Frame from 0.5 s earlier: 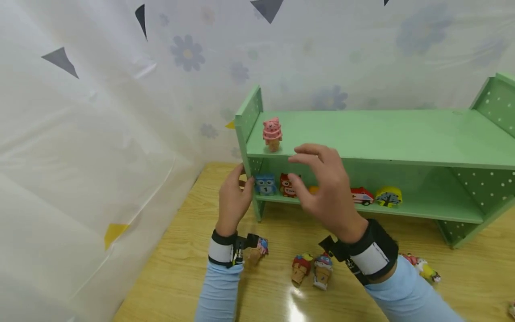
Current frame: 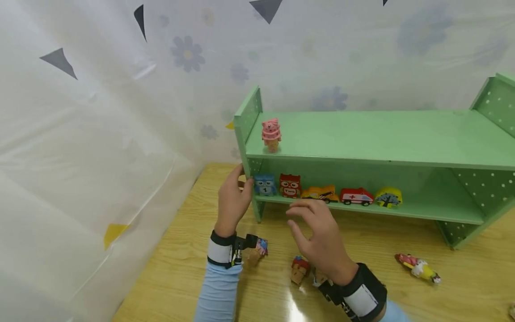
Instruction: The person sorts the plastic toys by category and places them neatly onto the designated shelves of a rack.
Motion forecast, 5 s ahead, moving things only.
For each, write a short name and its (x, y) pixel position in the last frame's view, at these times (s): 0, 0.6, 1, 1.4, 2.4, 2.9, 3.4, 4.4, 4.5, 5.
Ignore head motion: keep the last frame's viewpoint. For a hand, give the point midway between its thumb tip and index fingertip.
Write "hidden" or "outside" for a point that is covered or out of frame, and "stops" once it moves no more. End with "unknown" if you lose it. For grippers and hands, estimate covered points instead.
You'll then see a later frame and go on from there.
blue and pink long-eared ice cream cone toy: (259, 250) (259, 250) (260, 245) (260, 244) (259, 241) (264, 241) (283, 234) (296, 193) (299, 181) (300, 135)
right hand: (289, 218) (268, 243) (262, 242) (256, 247) (257, 255) (261, 249) (277, 237) (294, 192) (297, 179) (298, 132)

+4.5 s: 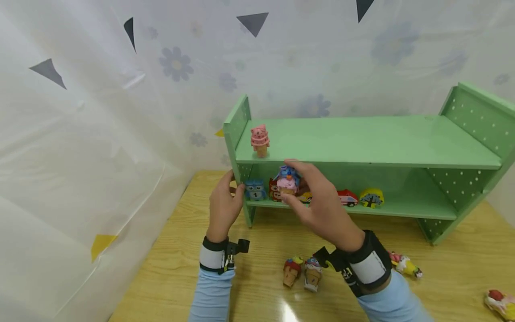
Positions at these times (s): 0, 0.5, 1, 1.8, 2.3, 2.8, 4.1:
blue and pink long-eared ice cream cone toy: (287, 182) (287, 139) stops
right hand: (285, 181) (285, 137) (283, 137) (314, 127) (311, 173) (286, 224) (309, 264)

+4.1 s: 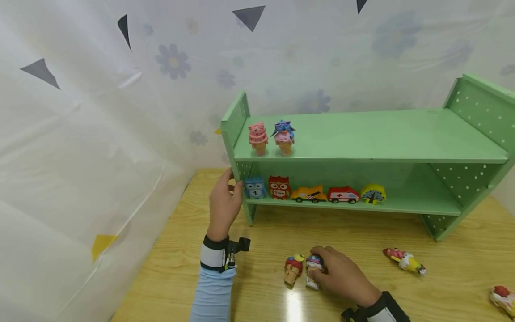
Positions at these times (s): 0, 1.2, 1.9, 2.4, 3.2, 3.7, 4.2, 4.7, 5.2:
blue and white ice cream cone toy with red hat: (314, 270) (316, 246) (313, 197) (321, 146) (321, 134) stops
right hand: (310, 262) (312, 242) (313, 193) (322, 140) (320, 127) (321, 129) (335, 137) (307, 224) (294, 256)

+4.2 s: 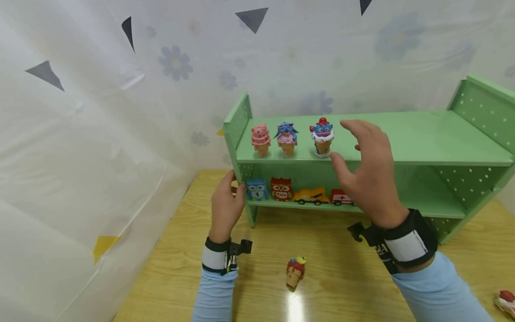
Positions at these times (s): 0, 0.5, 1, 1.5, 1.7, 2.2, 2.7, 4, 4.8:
red and yellow alien ice cream cone toy: (295, 273) (295, 273) (295, 271) (295, 271) (296, 269) (298, 271) (303, 257) (361, 137) (355, 139)
right hand: (339, 139) (310, 226) (296, 259) (294, 265) (291, 267) (293, 270) (298, 255) (363, 133) (354, 135)

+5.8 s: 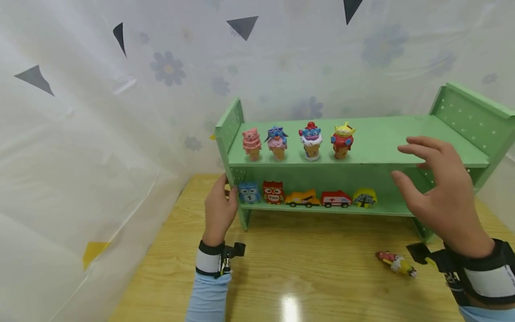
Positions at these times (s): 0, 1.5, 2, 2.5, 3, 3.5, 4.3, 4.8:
pink bear toy on a yellow cone: (397, 263) (392, 261) (390, 263) (381, 255) (383, 203) (383, 143) (376, 137) (377, 137)
right hand: (402, 160) (395, 256) (389, 266) (379, 259) (384, 216) (384, 153) (381, 131) (383, 133)

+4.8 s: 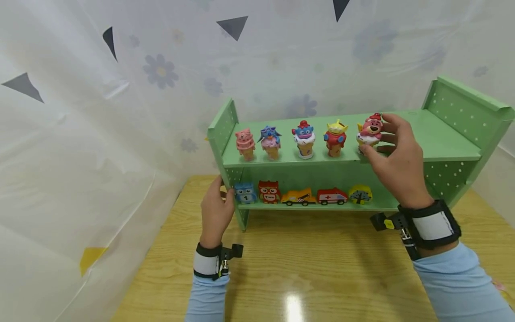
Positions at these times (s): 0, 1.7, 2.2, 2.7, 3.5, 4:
white and pink strawberry-topped ice cream toy: (502, 290) hidden hidden (471, 284) (426, 206) (425, 149)

